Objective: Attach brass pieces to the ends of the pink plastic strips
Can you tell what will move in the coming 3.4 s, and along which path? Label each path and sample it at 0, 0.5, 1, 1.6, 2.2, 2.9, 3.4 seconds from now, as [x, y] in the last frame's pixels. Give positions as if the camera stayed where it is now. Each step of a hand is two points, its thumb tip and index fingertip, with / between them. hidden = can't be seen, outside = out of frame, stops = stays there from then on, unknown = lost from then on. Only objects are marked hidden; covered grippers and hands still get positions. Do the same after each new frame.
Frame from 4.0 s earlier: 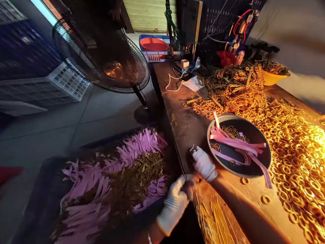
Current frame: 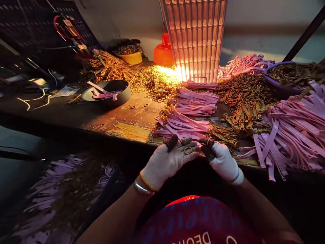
small dark metal pliers: [207, 148] [209, 149] [211, 139] [218, 130] [219, 137] [208, 114] [198, 111]
left hand: [181, 139]/[192, 140] [196, 141]/[196, 139] [211, 133]/[210, 138] [215, 127]/[214, 124] [212, 110]/[211, 108] [205, 101]/[205, 108] [194, 103]/[191, 108]
right hand: [203, 150]/[197, 142] [206, 148]/[203, 140] [214, 138]/[212, 140] [215, 135]/[217, 138] [220, 147]/[214, 143] [209, 117]/[203, 109] [199, 111]/[197, 113]

